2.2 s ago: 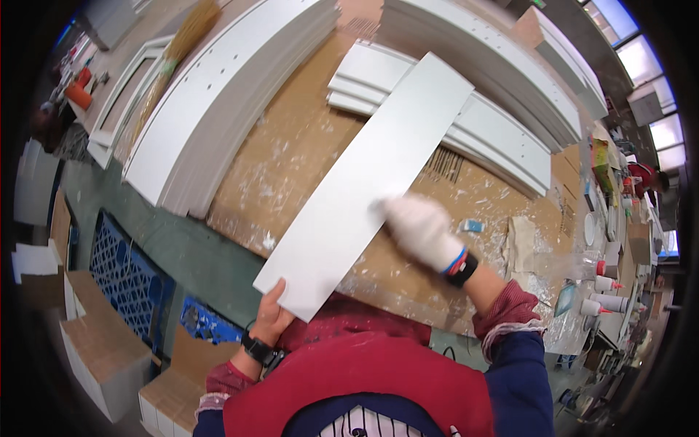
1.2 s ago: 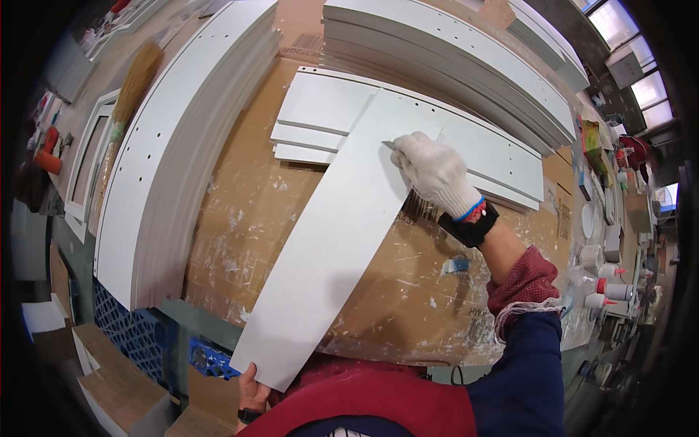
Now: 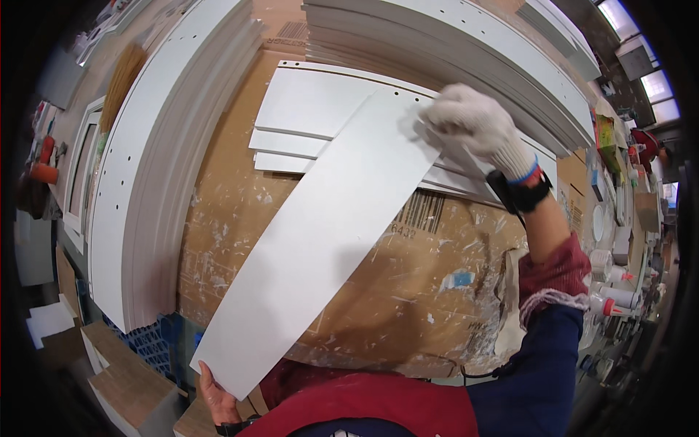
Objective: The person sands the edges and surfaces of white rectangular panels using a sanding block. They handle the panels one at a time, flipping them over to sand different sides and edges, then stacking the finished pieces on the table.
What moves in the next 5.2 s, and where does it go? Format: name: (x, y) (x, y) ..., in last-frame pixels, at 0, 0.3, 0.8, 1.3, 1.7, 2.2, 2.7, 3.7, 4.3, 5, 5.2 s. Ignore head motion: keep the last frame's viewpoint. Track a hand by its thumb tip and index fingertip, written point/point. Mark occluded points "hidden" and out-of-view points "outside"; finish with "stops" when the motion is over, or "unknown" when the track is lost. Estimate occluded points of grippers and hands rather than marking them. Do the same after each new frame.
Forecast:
long white panel: (325, 235) (324, 236) (329, 234) (335, 231) (338, 232) (325, 242) (332, 244) (332, 260) (324, 273) (324, 281) (331, 267)
metal scraper blade: (421, 118) (398, 133) (382, 229) (472, 122) (469, 105) (349, 119) (404, 86) (391, 171) (340, 249) (342, 330) (343, 347)
left hand: (197, 360)/(211, 347) (196, 364)/(212, 350) (204, 356)/(218, 342) (203, 353)/(217, 339) (207, 355)/(222, 341) (212, 360)/(226, 346) (226, 356)/(241, 343) (234, 343)/(267, 322) (230, 336)/(271, 314) (232, 339)/(266, 315) (253, 344)/(269, 317)
right hand: (436, 123)/(429, 120) (418, 126)/(406, 125) (405, 236)/(394, 227) (478, 131)/(473, 119) (473, 117)/(472, 107) (361, 132)/(368, 125) (411, 95)/(417, 89) (394, 176)/(402, 174) (350, 257)/(354, 250) (335, 380)/(326, 375) (361, 358)/(357, 346)

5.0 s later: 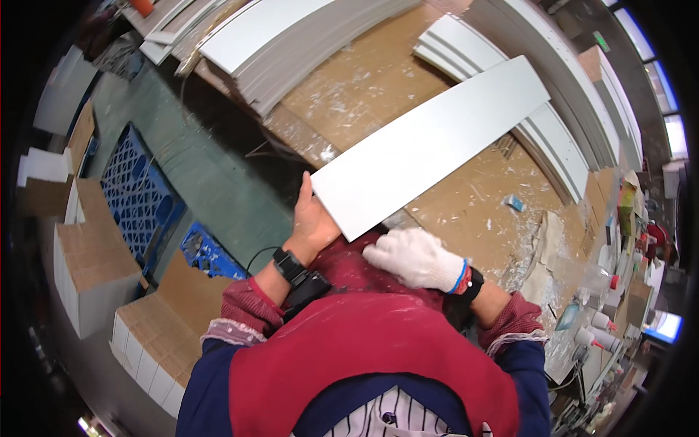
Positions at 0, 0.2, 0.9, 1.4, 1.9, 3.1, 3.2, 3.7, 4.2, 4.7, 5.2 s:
long white panel: (431, 145) (436, 142) (418, 140) (430, 137) (439, 137) (431, 131) (429, 130) (430, 126) (430, 133) stops
metal scraper blade: (431, 191) (421, 212) (457, 231) stops
clear plastic bottle with red cap: (588, 275) (588, 275) (588, 275) (588, 275) (588, 275) (588, 275) (588, 275) (588, 275) (579, 199) (543, 145) (556, 130)
left hand: (305, 170)/(349, 167) (324, 185)/(346, 175) (302, 204)/(319, 197) (320, 205)/(337, 197) (338, 205)/(354, 198) (323, 194)/(343, 191) (322, 192)/(343, 191) (320, 190)/(341, 188) (325, 194)/(336, 184) stops
right hand: (390, 255)/(382, 248) (432, 231)/(430, 221) (520, 222)/(526, 213) (510, 218)/(515, 208) (472, 231)/(475, 220) (511, 217)/(530, 201) (513, 223)/(530, 208) (587, 287)/(599, 309) (555, 207)/(585, 184) (539, 153)/(537, 119) (546, 145)/(560, 116)

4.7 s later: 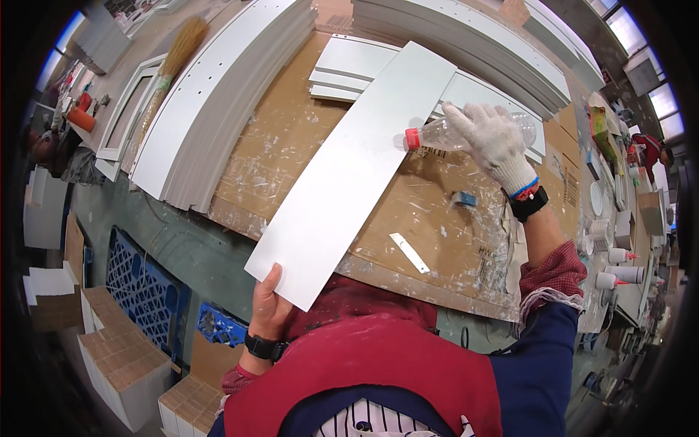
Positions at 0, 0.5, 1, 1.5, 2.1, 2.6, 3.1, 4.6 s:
long white panel: (352, 172) (354, 165) (356, 163) (357, 163) (360, 158) (364, 167) (357, 167) (342, 180)
clear plastic bottle with red cap: (464, 133) (480, 105) (494, 91) (506, 98) (573, 203) stops
beige cloth rag: (516, 262) (516, 262) (516, 262) (516, 262) (516, 262) (515, 219) (350, 183) (412, 106)
left hand: (276, 265)/(283, 245) (279, 265)/(287, 247) (278, 269)/(283, 252) (276, 268)/(281, 252) (296, 266)/(305, 251) (299, 268)/(303, 247) (293, 274)/(294, 247) (248, 305)/(253, 280)
right hand: (469, 138)/(451, 106) (479, 123)/(482, 86) (497, 96)/(500, 72) (506, 114)/(517, 87) (562, 197)/(580, 195) (504, 199)/(510, 185) (348, 213)/(345, 207) (385, 104)/(385, 101)

